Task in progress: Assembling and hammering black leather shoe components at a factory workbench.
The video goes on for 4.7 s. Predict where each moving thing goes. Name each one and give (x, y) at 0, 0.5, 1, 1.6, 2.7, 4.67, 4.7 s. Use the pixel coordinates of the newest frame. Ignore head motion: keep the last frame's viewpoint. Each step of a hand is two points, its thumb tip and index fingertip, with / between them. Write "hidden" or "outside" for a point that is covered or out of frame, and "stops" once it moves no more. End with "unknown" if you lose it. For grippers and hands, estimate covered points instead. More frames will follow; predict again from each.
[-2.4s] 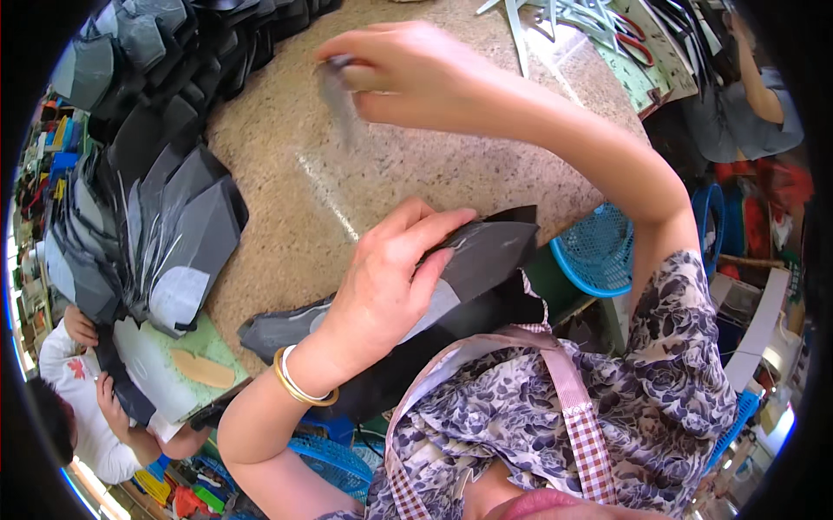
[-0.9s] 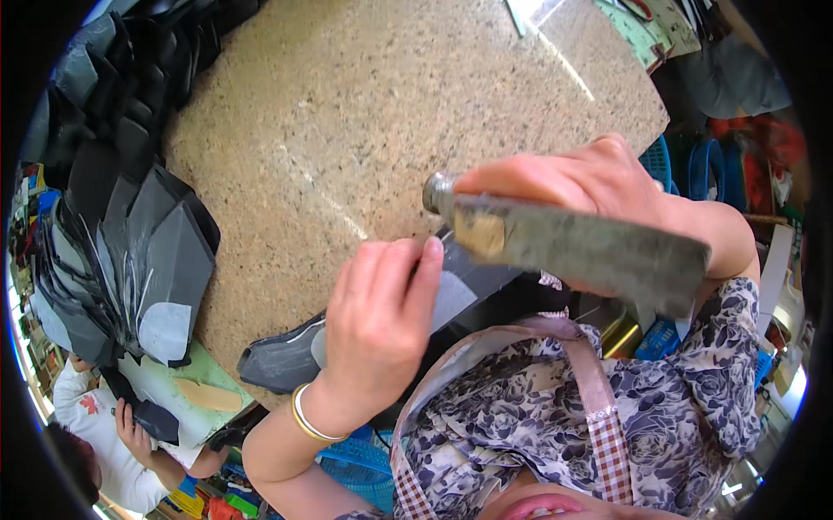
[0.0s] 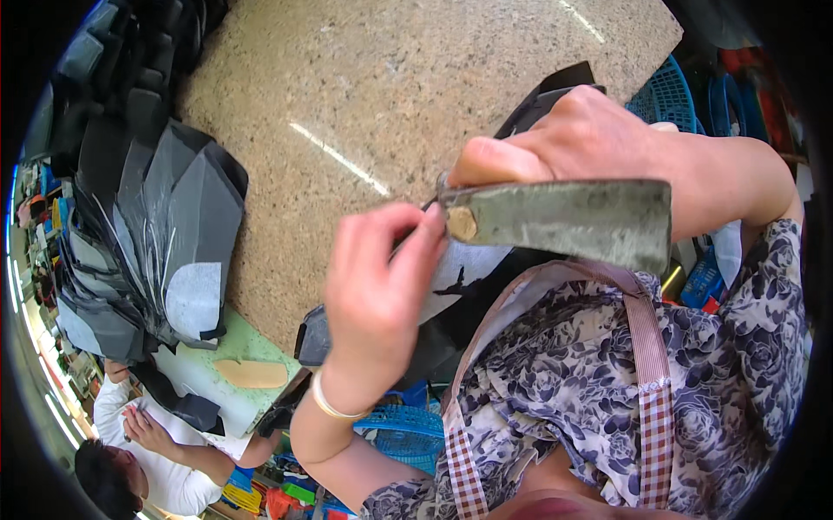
wooden-handled hammer: (540, 217) (503, 255) (478, 292) (505, 235) (380, 39) stops
black leather shoe upper: (449, 260) (443, 276) (431, 294) (472, 221) (461, 207) (432, 254) (434, 254)
left hand: (431, 252)/(434, 219) (409, 274)/(413, 254) (375, 304)/(375, 290) (409, 293)/(405, 263) (465, 285)/(480, 228) (389, 287)/(399, 249) (388, 287)/(394, 247)
right hand: (517, 212)/(464, 174) (482, 248)/(427, 216) (451, 274)/(397, 247) (501, 252)/(434, 215) (356, 76)/(327, 41) (537, 138)/(546, 101) (541, 125)/(551, 86)

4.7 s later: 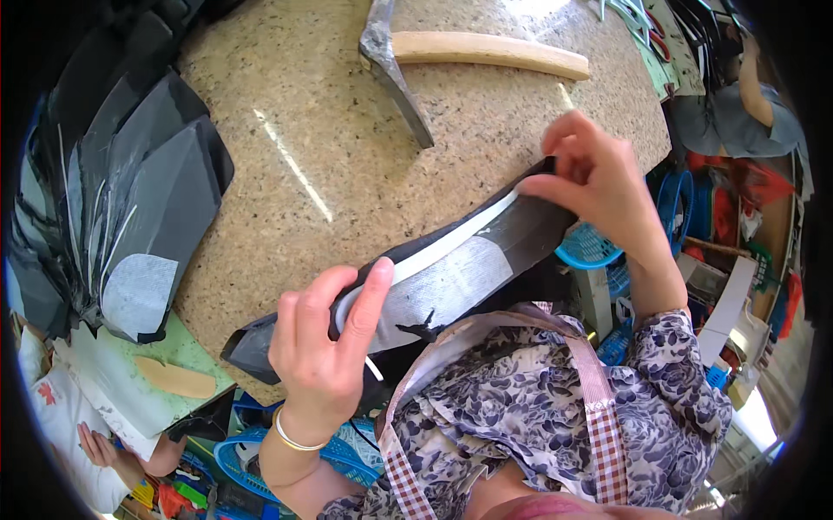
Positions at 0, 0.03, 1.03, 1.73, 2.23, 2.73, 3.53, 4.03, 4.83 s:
black leather shoe upper: (416, 279) (419, 280) (397, 298) (379, 251) (396, 287) (427, 279) (402, 273) (390, 270) (400, 281)
pale blue foam strip: (423, 257) (425, 257) (389, 277) (394, 241) hidden hidden hidden hidden hidden
left hand: (357, 305)/(387, 269) (356, 305)/(380, 266) (283, 313)/(244, 305) (332, 217)/(299, 162) (421, 317)/(418, 284) (461, 305)/(443, 314) (374, 320)/(370, 291) (297, 258)/(216, 168) (353, 378)/(302, 290)
right hand: (535, 191)/(553, 161) (541, 181)/(561, 149) (461, 308)/(409, 290) (447, 303)/(415, 276) (524, 286)/(519, 265) (538, 265)/(519, 245) (415, 344)/(359, 259) (404, 291)/(366, 262) (440, 318)/(391, 279)

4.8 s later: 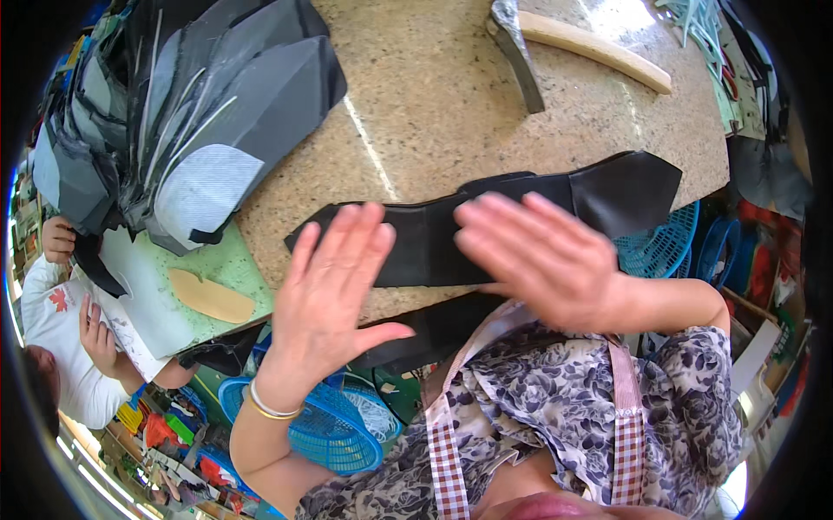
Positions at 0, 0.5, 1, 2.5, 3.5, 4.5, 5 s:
wooden-handled hammer: (557, 36) (557, 36) (557, 36) (557, 36) (557, 36) (697, 104) (680, 207)
black leather shoe upper: (250, 143) (250, 143) (250, 143) (203, 178) (407, 213) (471, 259) (490, 247)
left hand: (406, 326)/(383, 222) (457, 277)/(486, 239) (452, 266)/(458, 246) (288, 128)/(258, 82) (552, 217)/(532, 194) (526, 210)/(552, 176) (530, 219)/(543, 195)
right hand: (510, 280)/(477, 228) (540, 263)/(515, 227) (536, 270)/(499, 245) (395, 132)/(362, 123) unknown

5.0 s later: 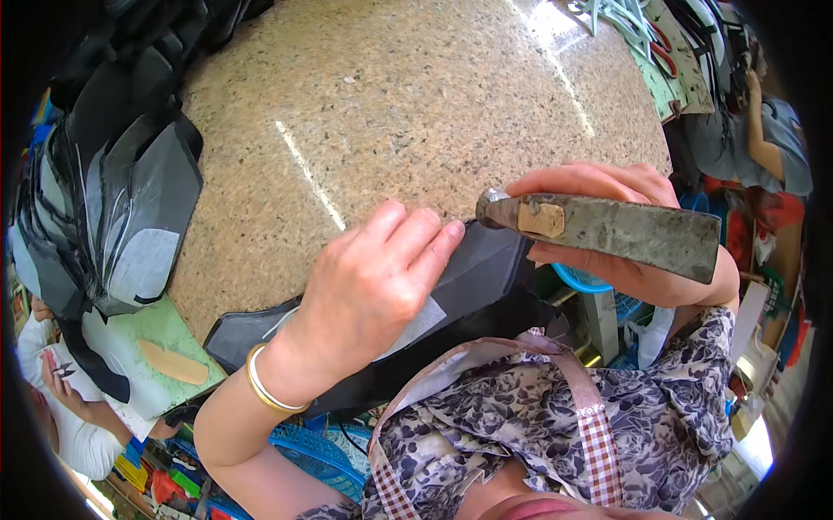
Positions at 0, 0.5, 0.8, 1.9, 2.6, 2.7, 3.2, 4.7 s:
wooden-handled hammer: (592, 227) (570, 261) (558, 270) (502, 342) (473, 345) (470, 367) (487, 304) (474, 326)
black leather shoe upper: (391, 305) (391, 313) (391, 317) (389, 352) (379, 346) (383, 351) (420, 310) (422, 303)
left hand: (435, 266)/(446, 239) (432, 277)/(440, 254) (411, 287)/(413, 260) (380, 334)/(385, 310) (357, 348)/(360, 328) (344, 351)/(347, 332) (383, 321)/(382, 304) (321, 338)/(323, 315)
right hand: (539, 270)/(512, 216) (511, 277)/(491, 216) (508, 289)/(480, 228) (461, 342)/(428, 290) (423, 362)/(384, 299) (429, 362)/(385, 306) (444, 316)/(404, 266) (439, 330)/(402, 287)

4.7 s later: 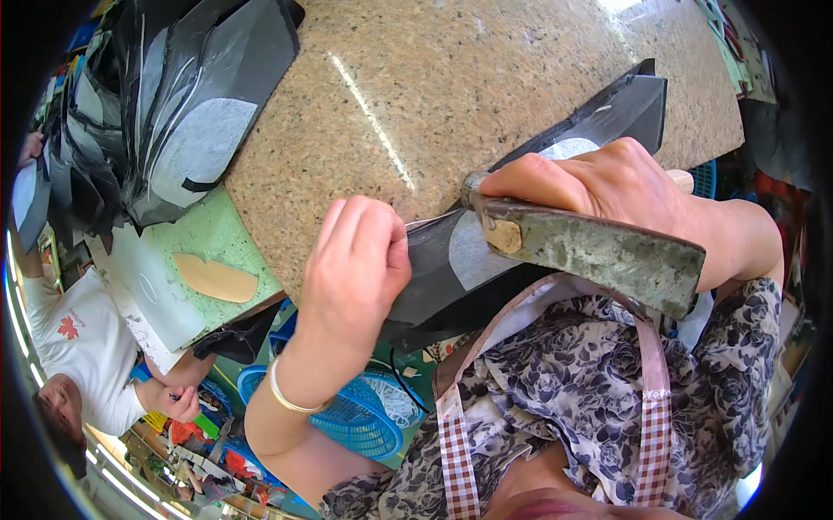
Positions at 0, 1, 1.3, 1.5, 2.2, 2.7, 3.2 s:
wooden-handled hammer: (573, 247) (572, 273) (561, 284) (547, 295) outside stops
black leather shoe upper: (514, 221) (506, 228) (491, 235) (489, 245) (489, 217) (477, 213) (477, 213)
pale blue foam strip: hidden hidden hidden hidden hidden (457, 226) (472, 201)
left hand: (391, 253)/(401, 221) (416, 258)/(430, 235) (410, 266)/(408, 243) (417, 276)/(412, 255) (442, 283)/(486, 230) (474, 229)/(498, 178) (423, 217)/(419, 202)
right hand: (537, 246)/(503, 191) (534, 260)/(495, 198) (514, 270)/(472, 213) (502, 290)/(449, 227) unknown

